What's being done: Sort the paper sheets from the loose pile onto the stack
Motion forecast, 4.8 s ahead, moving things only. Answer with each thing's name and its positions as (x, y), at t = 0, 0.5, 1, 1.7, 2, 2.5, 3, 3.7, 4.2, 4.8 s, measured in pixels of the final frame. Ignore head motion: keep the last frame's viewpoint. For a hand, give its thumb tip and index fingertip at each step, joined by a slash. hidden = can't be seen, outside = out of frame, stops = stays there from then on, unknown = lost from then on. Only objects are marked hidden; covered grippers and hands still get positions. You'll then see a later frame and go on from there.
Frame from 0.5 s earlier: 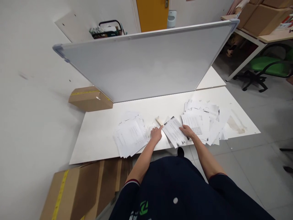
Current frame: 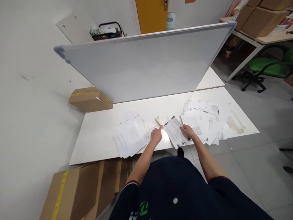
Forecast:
printed sheets with dark smudges: (176, 132) (153, 135) (130, 138) stops
white sheet with printed text: (193, 124) (193, 124) (193, 124) (186, 120) (168, 137) (159, 134) (160, 135) (154, 135) (155, 134) hidden
sheet with black stripe: hidden hidden hidden (196, 123) (196, 123) (196, 123) (192, 123) (170, 132) (170, 130) (162, 136)
left hand: (161, 133)/(161, 126) (148, 139)/(148, 137) (125, 143)/(115, 142) (149, 139)/(144, 132) (160, 137)/(159, 134) (158, 136)/(157, 134) (157, 136)/(156, 134) (154, 133)/(156, 132) (154, 132)/(157, 132) (155, 132)/(159, 131)
right hand: (181, 127)/(184, 130) (164, 131)/(163, 134) (186, 128)/(189, 126) (185, 127)/(185, 126) (173, 131)/(172, 134) (184, 127)/(189, 125) (188, 127)/(187, 128) (181, 126)/(180, 129) (181, 125)/(180, 127) (176, 128)/(177, 131)

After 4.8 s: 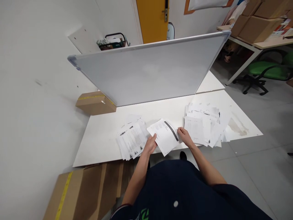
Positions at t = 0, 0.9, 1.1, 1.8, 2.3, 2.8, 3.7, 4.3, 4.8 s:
left hand: (157, 133)/(160, 132) (157, 136)/(158, 133) (155, 135)/(156, 133) (156, 134)/(156, 133) (152, 134)/(148, 130) (155, 137)/(152, 131) (154, 137)/(156, 136) (152, 136)/(154, 135) (153, 134)/(153, 132)
right hand: (178, 129)/(178, 132) (168, 132)/(166, 129) (168, 132)/(166, 131) (168, 133)/(167, 131) (171, 131)/(170, 132) (173, 134)/(170, 134) (171, 133)/(171, 135) (170, 133)/(168, 134) (167, 134)/(167, 136)

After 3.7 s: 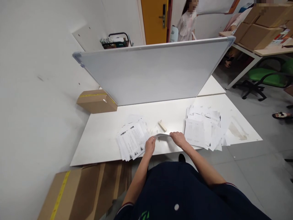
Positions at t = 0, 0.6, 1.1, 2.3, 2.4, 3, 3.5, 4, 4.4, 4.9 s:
sheet with black stripe: (163, 136) (161, 135) (161, 137) (177, 140) (177, 140) (176, 139) (150, 135) (135, 139) stops
white sheet with faint print: (195, 131) (195, 131) (195, 131) (195, 131) (195, 131) (195, 131) (195, 131) (195, 131) (195, 131) (183, 132)
left hand: (155, 138)/(156, 137) (153, 137)/(155, 137) (154, 136)/(154, 134) (162, 137)/(164, 129) (161, 137)/(165, 129) (161, 138)/(166, 131) (163, 152)/(166, 145) (163, 155)/(166, 152) (165, 153)/(168, 149) (166, 150)/(167, 145)
right hand: (172, 136)/(172, 137) (171, 135)/(169, 136) (169, 136)/(168, 138) (183, 139)/(182, 141) (182, 138)/(182, 139) (182, 136)/(182, 138) (158, 131)/(158, 133) (161, 136)/(161, 135) (184, 136)/(191, 131) (187, 136)/(186, 136)

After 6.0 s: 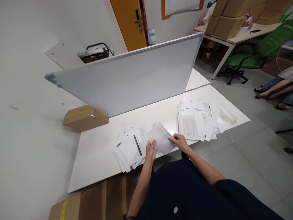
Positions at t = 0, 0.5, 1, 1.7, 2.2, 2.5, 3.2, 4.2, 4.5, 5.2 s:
white sheet with faint print: (161, 138) (157, 142) (157, 143) hidden hidden hidden hidden hidden hidden hidden
sheet with gray printed table: (188, 126) (188, 126) (187, 126) (167, 133) (160, 140) (160, 140) (159, 139) (163, 144) (164, 145) (175, 140)
right hand: (170, 138)/(175, 142) (179, 127)/(185, 123) (183, 129)/(184, 128) (179, 126)/(179, 127) (170, 133)/(170, 133) (168, 135)/(166, 133) (167, 138)/(165, 136) (173, 140)/(172, 141) (172, 141)/(171, 142) (180, 138)/(180, 139)

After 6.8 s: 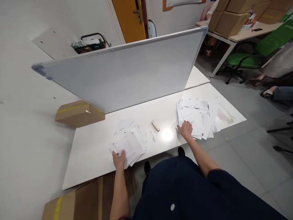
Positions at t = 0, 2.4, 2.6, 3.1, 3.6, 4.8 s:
white sheet with gray markings: (190, 122) (152, 136) (149, 136) hidden hidden hidden
sheet with large Chinese characters: hidden (171, 130) (164, 134) (159, 136) stops
right hand: (179, 125)/(184, 121) (181, 120)/(179, 123) (173, 126)/(175, 131) (167, 131)/(166, 125) (164, 134)/(162, 132) (168, 133)/(165, 133)

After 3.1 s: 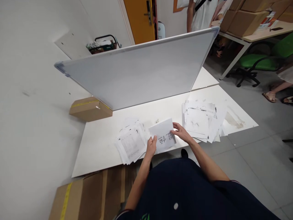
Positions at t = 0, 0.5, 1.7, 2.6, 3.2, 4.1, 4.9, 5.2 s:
sheet with large Chinese characters: (163, 136) (162, 135) (161, 137) (175, 139) (175, 136) (173, 129) (130, 144) (130, 143)
left hand: (156, 136)/(158, 135) (159, 139)/(158, 137) (153, 139)/(149, 133) (158, 139)/(159, 137) (159, 134)/(160, 128) (161, 132)/(157, 131) (127, 146)/(118, 147) (127, 146)/(116, 145)
right hand: (171, 131)/(170, 125) (168, 134)/(166, 132) (172, 133)/(169, 133) (181, 137)/(180, 137) (180, 135)/(179, 135) (179, 128)/(179, 130) (183, 127)/(191, 123) (185, 127)/(187, 126)

